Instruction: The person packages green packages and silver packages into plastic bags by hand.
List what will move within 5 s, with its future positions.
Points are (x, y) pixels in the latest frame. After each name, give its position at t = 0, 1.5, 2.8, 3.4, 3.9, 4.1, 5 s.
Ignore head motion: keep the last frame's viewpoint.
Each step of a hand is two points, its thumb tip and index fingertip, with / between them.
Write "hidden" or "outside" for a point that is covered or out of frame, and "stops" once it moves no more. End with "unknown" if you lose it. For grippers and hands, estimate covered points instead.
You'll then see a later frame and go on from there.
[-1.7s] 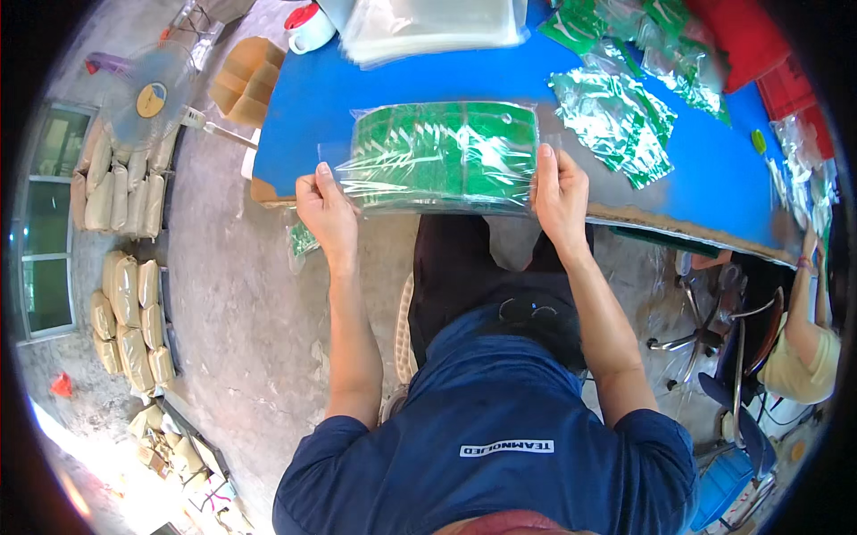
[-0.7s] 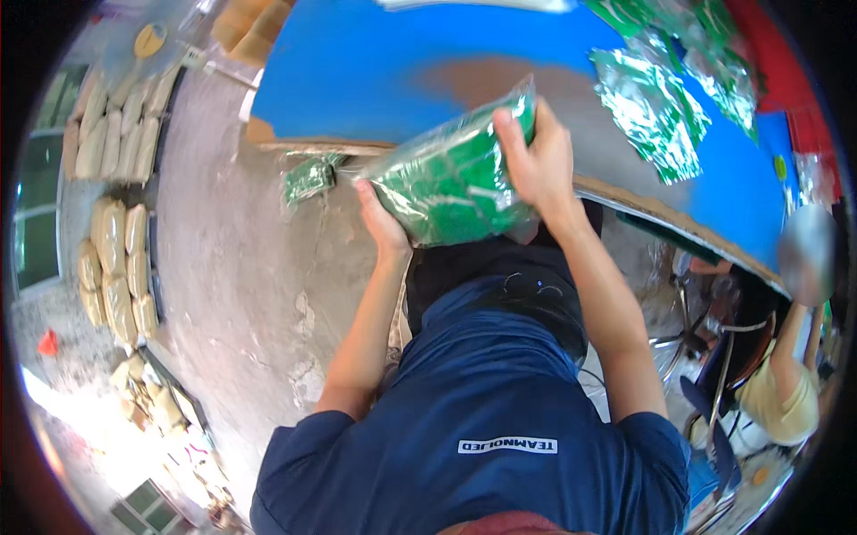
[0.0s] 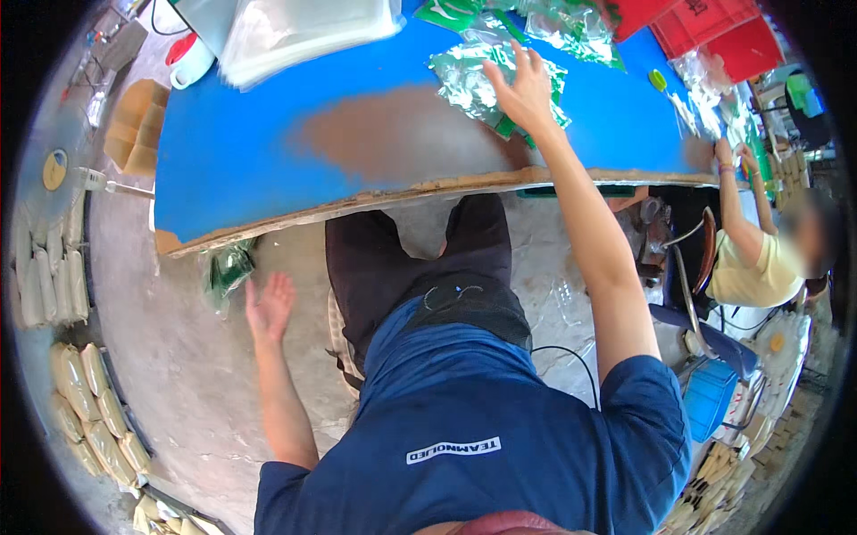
stack of green and silver packets: (489, 86) (379, 189) (371, 196) (362, 202) (364, 201) (337, 235) (409, 124)
left hand: (245, 285)/(272, 274) (382, 218)/(380, 204) (386, 230)/(378, 207) (371, 231)/(363, 206) (373, 234)/(360, 210) (349, 263)/(335, 238) (421, 163)/(355, 88)
right hand: (485, 69)/(511, 47) (423, 153)/(436, 144) (403, 167)/(401, 149) (432, 57)/(453, 50) (415, 30)/(432, 13) (397, 108)/(407, 65) (425, 157)/(437, 118)

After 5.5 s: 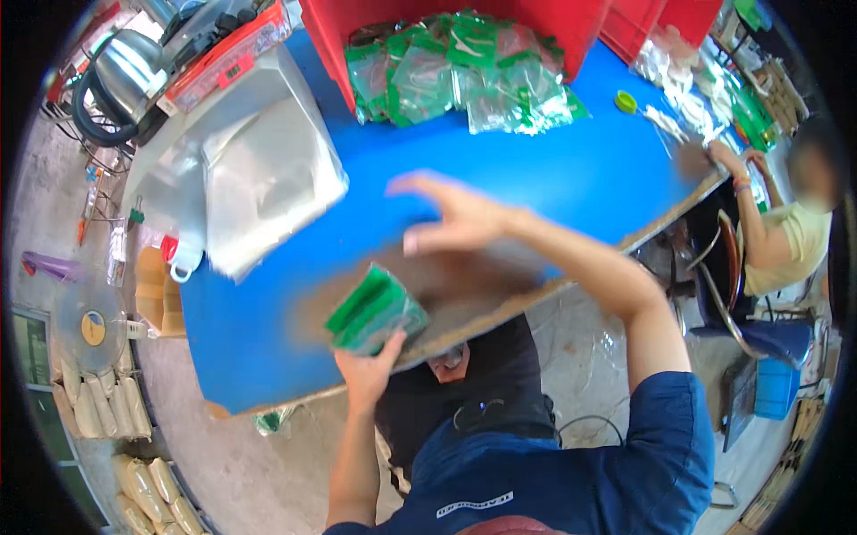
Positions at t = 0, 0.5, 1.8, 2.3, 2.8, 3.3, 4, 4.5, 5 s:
stack of green and silver packets: (376, 312) (394, 370) (375, 380) (383, 383) (364, 381) (378, 373) (369, 381) (355, 389) (357, 374)
heap of loose green and silver packets: (458, 74) (442, 86) (429, 229) stops
left hand: (403, 333)/(378, 311) (413, 361)/(397, 351) (383, 407)/(390, 369) (391, 413)/(398, 372) (382, 410)/(364, 380) (386, 408)/(383, 376) (376, 407)/(374, 379) (363, 421)/(363, 388) (362, 411)/(358, 380)
right hand: (417, 244)/(398, 185) (429, 58)/(443, 31) (461, 264)/(457, 249) (466, 322)/(462, 284) (400, 311)/(404, 268) (423, 321)/(414, 275) (420, 341)/(402, 321) (387, 329)/(383, 275) (355, 272)/(356, 237)

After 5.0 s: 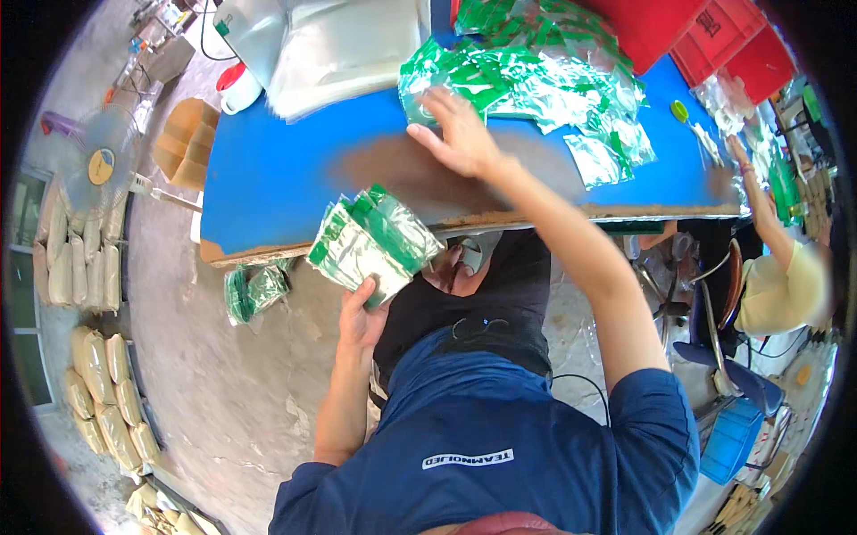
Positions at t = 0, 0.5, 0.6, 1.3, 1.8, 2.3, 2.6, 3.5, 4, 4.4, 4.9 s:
stack of green and silver packets: (374, 245) (369, 248) (374, 253) (364, 276) (333, 273) (340, 262) (343, 255) (379, 255) (384, 238) (391, 241) (395, 248)
left hand: (368, 282)/(369, 255) (368, 282)/(364, 257) (372, 283)/(368, 259) (355, 315)/(365, 278) (319, 313)/(332, 281) (330, 308)/(339, 274) (336, 315)/(344, 276) (366, 294)/(375, 265) (379, 274)/(384, 247) (379, 278)/(387, 253) (384, 284)/(390, 258)
right hand: (417, 137)/(425, 112) (423, 131)/(427, 95) (435, 119)/(443, 76) (451, 239)/(444, 203) (416, 245)/(421, 213) (388, 224)/(403, 178) (398, 229)/(395, 224) (485, 161)/(519, 125) (451, 201)/(434, 177) (515, 95)/(524, 85) (492, 87)/(521, 63)

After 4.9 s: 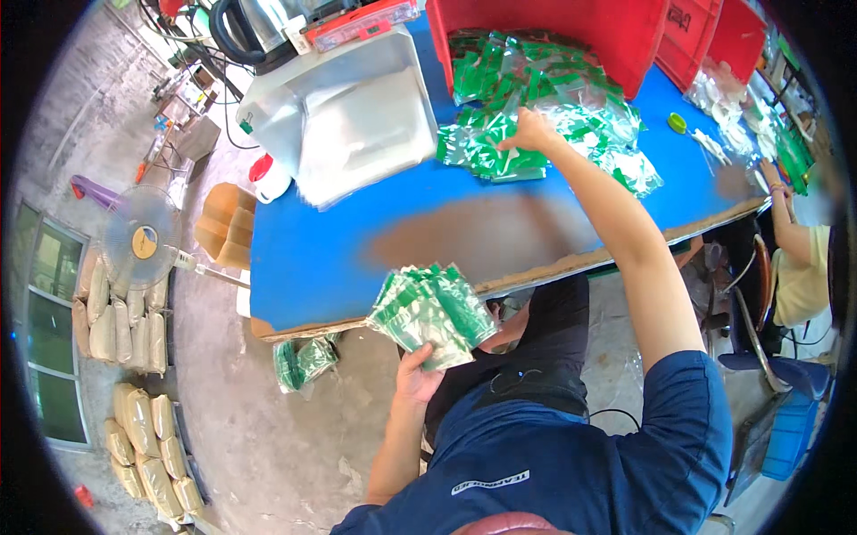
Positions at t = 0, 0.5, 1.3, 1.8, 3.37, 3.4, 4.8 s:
stack of green and silver packets: (431, 313) (435, 302) (418, 295) (393, 315) (409, 296) (409, 292) (432, 228)
left hand: (423, 347)/(428, 323) (407, 312)/(436, 299) (418, 335)/(429, 311) (392, 349)/(398, 328) (426, 307)/(417, 290) (427, 302)/(417, 286) (439, 262)/(412, 215)
right hand: (498, 147)/(521, 116) (467, 281)/(468, 259) (447, 246)/(449, 242) (443, 286)/(441, 270) (468, 204)/(468, 191) (467, 204)/(470, 189) (455, 261)/(466, 173)

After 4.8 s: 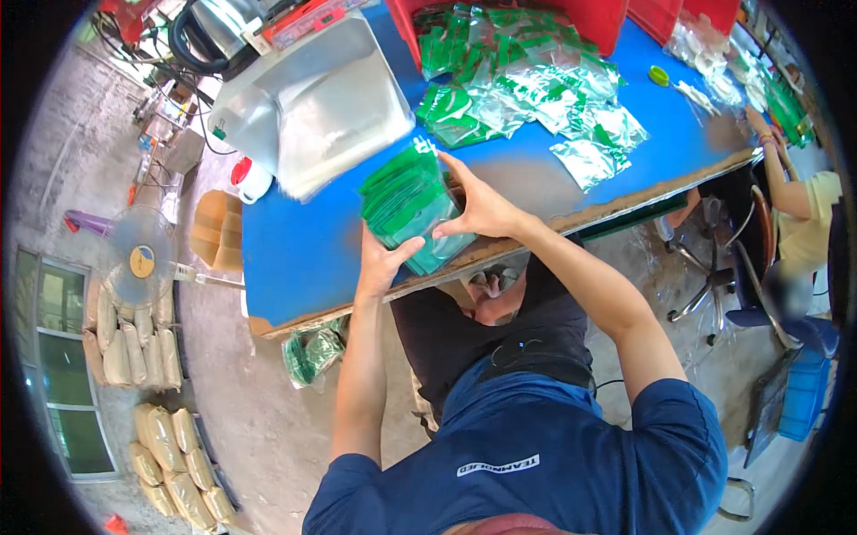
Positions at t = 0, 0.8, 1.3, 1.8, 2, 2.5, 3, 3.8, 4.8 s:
stack of green and silver packets: (412, 206) (398, 212) (418, 180) (431, 210) (433, 216) (456, 229) (455, 226) (511, 205) (486, 208)
clear plastic bag: hidden hidden hidden hidden hidden hidden hidden (342, 128) (348, 149)
left hand: (424, 239)/(392, 195) (413, 229)/(372, 186) (417, 222)/(389, 189) (445, 247)/(380, 187) (446, 252)/(399, 195) (438, 240)/(393, 195) (420, 206)/(409, 183) (356, 132)/(348, 136) (360, 128)/(347, 133)
right hand: (439, 237)/(441, 146) (421, 247)/(422, 164) (417, 197)/(436, 156) (447, 232)/(446, 185) (451, 242)/(447, 195) (447, 238)/(440, 196) (446, 232)/(447, 198) (536, 175)/(506, 178) (511, 180)/(484, 183)

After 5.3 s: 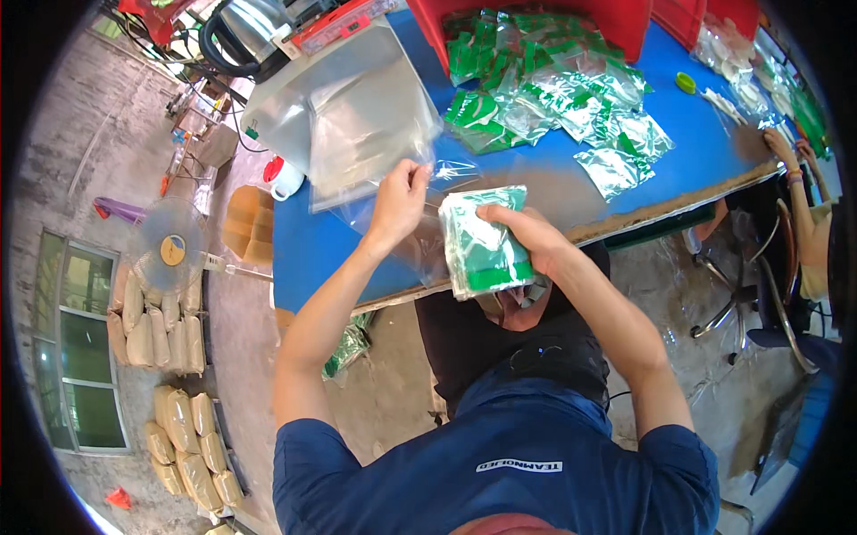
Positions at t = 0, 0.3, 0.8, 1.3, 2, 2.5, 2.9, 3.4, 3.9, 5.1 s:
stack of green and silver packets: (485, 241) (503, 198) (486, 176) (485, 233) (466, 262) (457, 250) (448, 229) (438, 240) (424, 243) (424, 243)
clear plastic bag: (408, 207) (460, 226) (461, 182) (492, 211) (505, 257) (490, 255) (483, 246) (471, 270) (431, 276) (431, 276)
left hand: (428, 169)/(421, 179) (495, 196)/(487, 196) (585, 174)/(567, 149) (525, 172)/(519, 167) (385, 261)/(385, 246) (390, 246)/(431, 231) (412, 240)/(424, 235) (392, 251)/(403, 251) (452, 397)/(471, 380) (553, 395)/(590, 319)
right hand: (487, 206)/(482, 207) (504, 174)/(499, 179) (494, 179)/(505, 147) (474, 196)/(479, 158) (462, 239)/(461, 234) (460, 202)/(442, 237) (497, 197)/(444, 209) (480, 223)/(468, 238) (447, 403)/(430, 398) (531, 111)/(538, 91)

